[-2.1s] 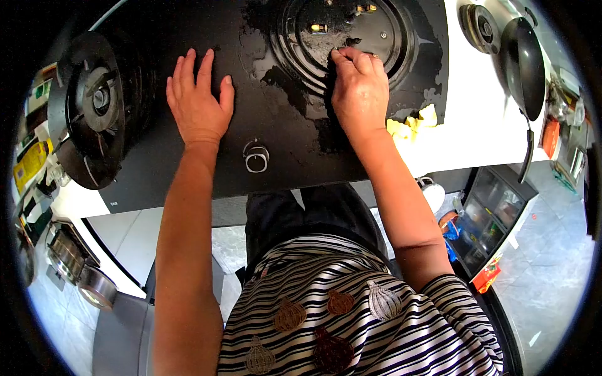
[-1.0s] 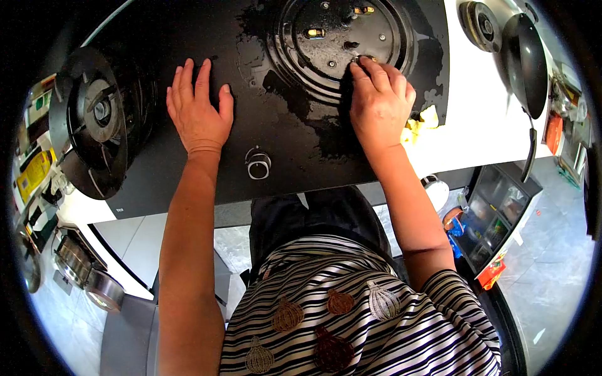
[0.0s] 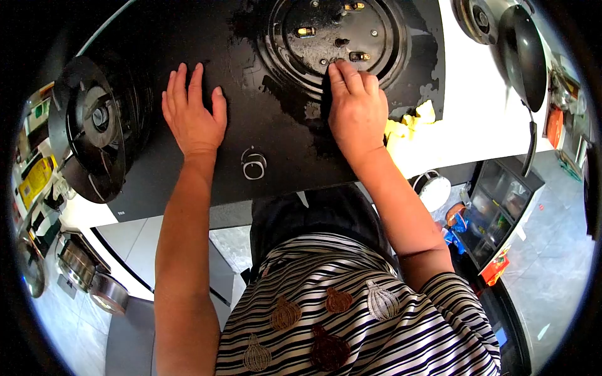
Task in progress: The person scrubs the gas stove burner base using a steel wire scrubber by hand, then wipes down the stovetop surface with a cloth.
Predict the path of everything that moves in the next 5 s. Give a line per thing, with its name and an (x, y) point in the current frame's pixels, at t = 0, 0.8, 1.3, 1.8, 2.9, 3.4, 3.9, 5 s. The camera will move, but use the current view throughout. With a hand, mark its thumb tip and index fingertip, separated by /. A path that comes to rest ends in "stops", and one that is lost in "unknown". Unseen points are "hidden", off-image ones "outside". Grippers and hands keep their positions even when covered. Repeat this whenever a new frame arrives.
steel wire scrubber: (333, 68) (335, 57) (345, 62) (340, 61) (343, 64) (341, 81) (343, 72) (325, 82)
right hand: (337, 87)/(334, 66) (341, 83)/(337, 55) (343, 83)/(339, 56) (354, 72)/(340, 54) (349, 81)/(349, 70) (352, 79)/(343, 69) (354, 86)/(344, 71) (339, 99)/(325, 77)

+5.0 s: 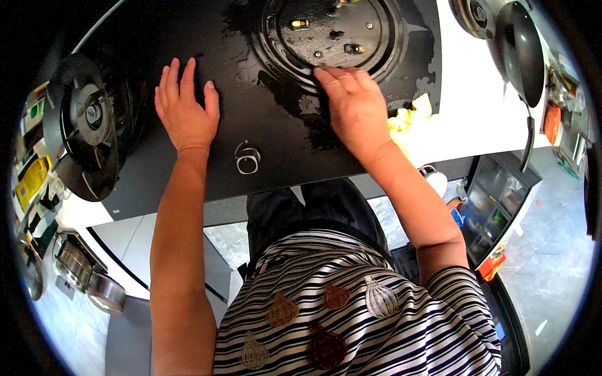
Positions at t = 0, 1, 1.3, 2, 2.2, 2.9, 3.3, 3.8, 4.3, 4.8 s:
steel wire scrubber: (320, 75) (321, 78) (353, 90) (381, 45) (383, 42) (375, 3) outside (387, 26) outside outside
right hand: (334, 92)/(320, 69) (330, 87)/(324, 75) (346, 107)/(364, 77) (388, 46)/(383, 34) (384, 62)/(378, 44) (382, 2)/outside outside (388, 27)/(386, 19) outside outside

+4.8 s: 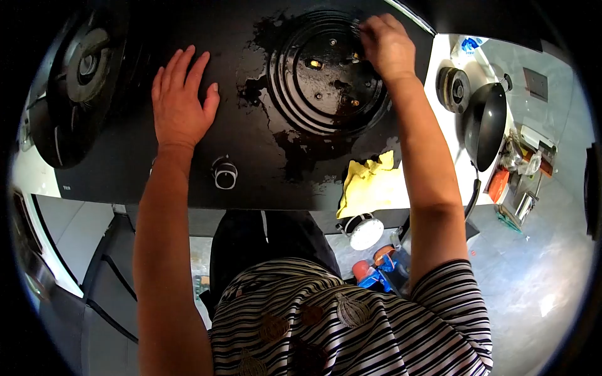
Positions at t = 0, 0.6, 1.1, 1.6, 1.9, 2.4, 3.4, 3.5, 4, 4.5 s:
steel wire scrubber: (362, 33) (387, 92) (380, 76) (375, 67) (376, 65) (356, 64) (359, 60) (367, 69) (365, 73) (371, 69)
right hand: (366, 31)/(364, 22) (377, 95)/(394, 83) (379, 80)/(381, 68) (380, 69)/(376, 63) (382, 75)/(374, 61) (360, 76)/(349, 63) (368, 77)/(352, 55) (375, 85)/(365, 66) (370, 87)/(360, 72) (375, 87)/(363, 63)

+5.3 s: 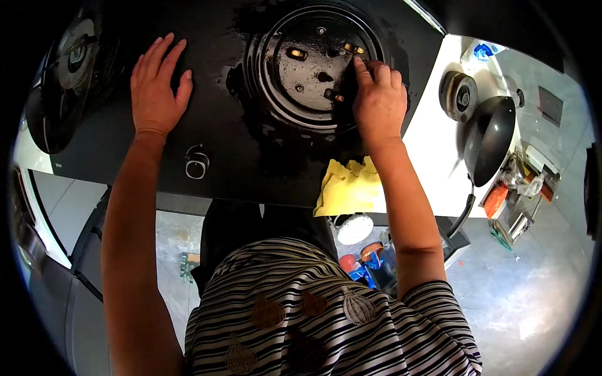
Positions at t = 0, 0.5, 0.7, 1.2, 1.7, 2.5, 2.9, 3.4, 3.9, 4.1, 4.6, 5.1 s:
steel wire scrubber: (365, 67) (348, 57) (369, 68) (370, 62) (370, 64) (341, 34) (343, 35) (340, 37) (348, 32) (345, 27) (329, 35) (321, 35)
right hand: (362, 79)/(353, 56) (350, 75)/(338, 53) (369, 84)/(361, 60) (369, 79)/(359, 53) (376, 78)/(361, 57) (338, 34)/(337, 26) (344, 31)/(340, 26) (345, 35)/(340, 32) (349, 27)/(343, 24) (340, 33)/(336, 27) (326, 35)/(323, 29) (316, 37)/(323, 27)

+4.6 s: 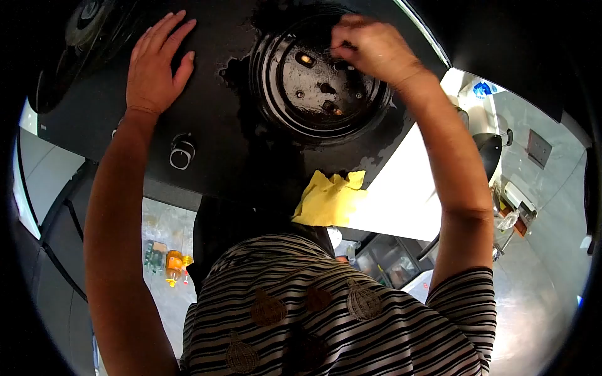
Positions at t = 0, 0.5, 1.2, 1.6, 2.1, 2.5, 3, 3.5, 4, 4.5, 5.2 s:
steel wire scrubber: (342, 48) (334, 46) (337, 34) (330, 38) (339, 48) (337, 48) (321, 31) (330, 53) (340, 49) (363, 47) (370, 49)
right hand: (339, 48)/(338, 42) (329, 48)/(339, 39) (332, 40)/(344, 31) (322, 42)/(340, 36) (332, 52)/(351, 43) (329, 48)/(347, 39) (320, 36)/(340, 28) (322, 53)/(335, 41) (334, 51)/(353, 40) (358, 51)/(379, 42) (359, 47)/(385, 41)

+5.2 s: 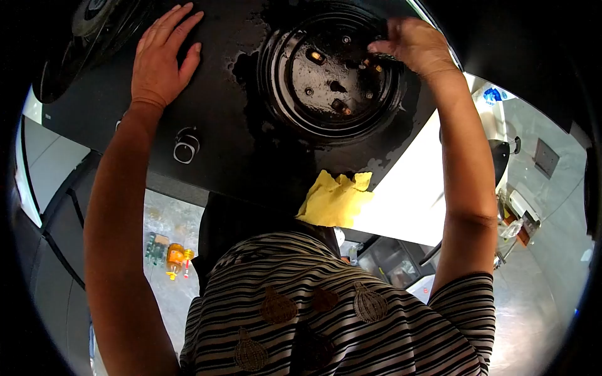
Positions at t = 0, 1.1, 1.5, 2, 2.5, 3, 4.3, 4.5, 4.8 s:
steel wire scrubber: (382, 49) (365, 40) (384, 59) (392, 80) (379, 97) (371, 79) (366, 66) (362, 71) (363, 73)
right hand: (370, 46)/(397, 41) (354, 40)/(383, 39) (371, 56)/(398, 55) (388, 71)/(399, 76) (377, 99)/(384, 88) (372, 90)/(372, 71) (360, 84)/(360, 55) (348, 98)/(356, 68) (362, 103)/(360, 70)

